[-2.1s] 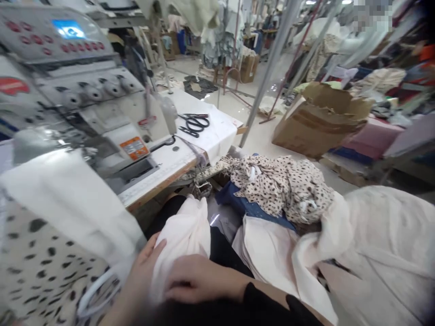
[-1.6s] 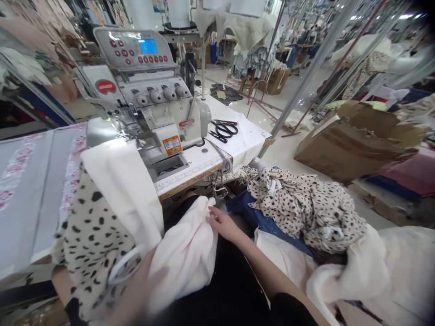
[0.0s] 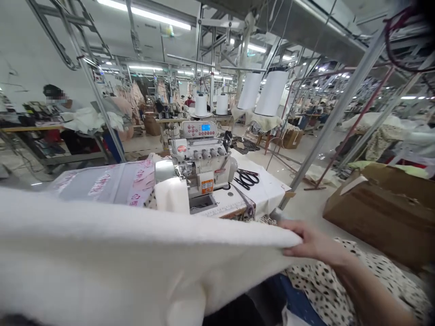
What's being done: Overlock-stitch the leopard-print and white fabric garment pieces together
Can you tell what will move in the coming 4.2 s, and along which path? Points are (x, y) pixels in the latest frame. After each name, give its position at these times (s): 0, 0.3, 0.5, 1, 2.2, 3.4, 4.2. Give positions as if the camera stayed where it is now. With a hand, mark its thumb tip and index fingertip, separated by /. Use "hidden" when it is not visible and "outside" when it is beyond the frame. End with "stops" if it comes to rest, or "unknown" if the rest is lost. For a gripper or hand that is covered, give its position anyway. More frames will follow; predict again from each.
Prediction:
white fleece fabric piece: (136, 263) (113, 257) (99, 277) (115, 244) (155, 224) (153, 233) (151, 237)
right hand: (286, 254)/(287, 246) (265, 238)/(256, 221) (172, 229)/(173, 219) (141, 258)/(136, 243) (179, 253)/(181, 259) (185, 182)/(187, 185) (186, 183)/(189, 184)

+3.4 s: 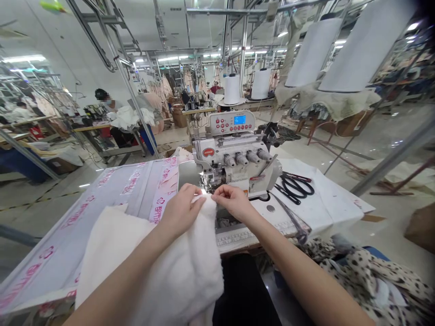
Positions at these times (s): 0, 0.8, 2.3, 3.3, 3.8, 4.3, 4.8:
white fleece fabric piece: (173, 267) (171, 272) (185, 249) (180, 244) (181, 241) (166, 202) (174, 204)
leopard-print garment with white band: hidden hidden hidden (212, 269) (214, 277) (168, 288) (166, 276)
left hand: (205, 196)/(202, 196) (205, 195)/(205, 200) (197, 191)/(191, 196) (196, 171)/(195, 169) (162, 250)/(168, 230) (164, 239)/(163, 223) (135, 215)/(137, 212)
right hand: (212, 195)/(215, 199) (214, 197)/(217, 198) (217, 249)/(238, 259) (218, 226)/(229, 235) (212, 252)/(208, 241) (196, 284)/(191, 269) (212, 281)/(203, 278)

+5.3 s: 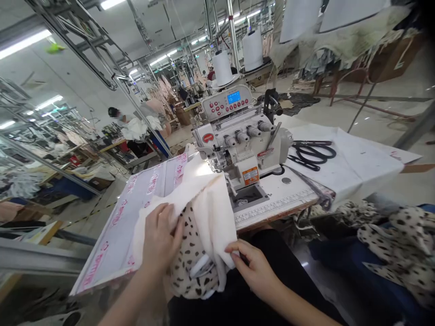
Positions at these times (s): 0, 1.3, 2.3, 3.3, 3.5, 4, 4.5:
white fleece fabric piece: (173, 201) (207, 227) (195, 215) (193, 233) (194, 234) (197, 227) (197, 230)
leopard-print garment with white band: (196, 246) (244, 278) (225, 264) (231, 310) (235, 305) (234, 308) (241, 321)
left hand: (178, 220)/(170, 205) (210, 178)/(212, 179) (218, 261)/(214, 250) (216, 277)/(222, 268) (217, 280)/(226, 271) (225, 281)/(233, 274) (232, 289)/(237, 277)
right hand: (235, 254)/(226, 255) (243, 247)/(250, 261) (235, 248)/(232, 247) (235, 305)/(233, 314) (234, 287)/(238, 306) (236, 277)/(242, 298) (252, 264)/(234, 301)

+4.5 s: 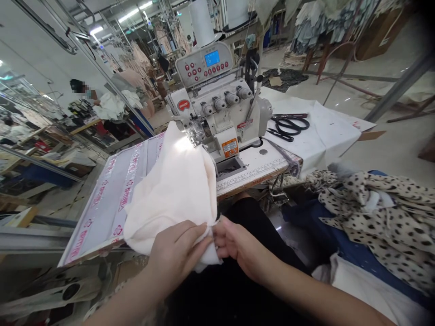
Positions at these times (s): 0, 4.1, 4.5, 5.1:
white fleece fabric piece: (170, 195) (178, 186) (168, 188) (170, 178)
leopard-print garment with white band: (207, 258) hidden hidden (157, 215)
left hand: (203, 239)/(207, 229) (157, 173)/(156, 183) (141, 163)/(140, 168) (141, 155)/(140, 159)
right hand: (218, 216)/(202, 246) (211, 210)/(213, 209) (211, 200)/(208, 206) (222, 192)/(215, 197)

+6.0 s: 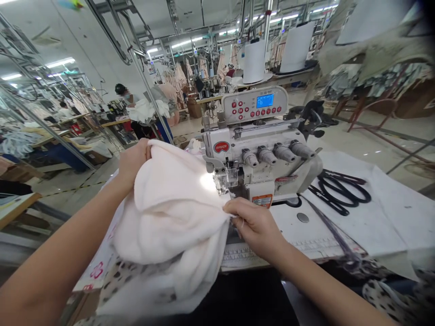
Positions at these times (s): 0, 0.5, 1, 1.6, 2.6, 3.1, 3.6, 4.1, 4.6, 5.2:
white fleece fabric piece: (173, 199) (177, 197) (182, 193) (196, 202) (183, 206) (178, 230) (185, 248) (198, 256) (194, 252) (189, 237)
leopard-print garment with white band: (136, 281) (182, 294) (181, 314) (203, 281) (174, 282) (204, 284) (233, 291) hidden hidden (141, 292)
left hand: (153, 147)/(148, 146) (196, 238)/(199, 210) (219, 230)/(218, 212) (209, 234)/(223, 226) (128, 234)/(143, 219) (167, 315)/(181, 305) unknown
right hand: (235, 215)/(223, 217) (227, 231)/(228, 215) (195, 244)/(192, 241) (239, 248)/(233, 250) (210, 264)/(206, 244) (219, 273)/(215, 285) (236, 278)/(231, 297) (242, 290)/(251, 316) (240, 267)/(251, 288) (229, 227)/(237, 239)

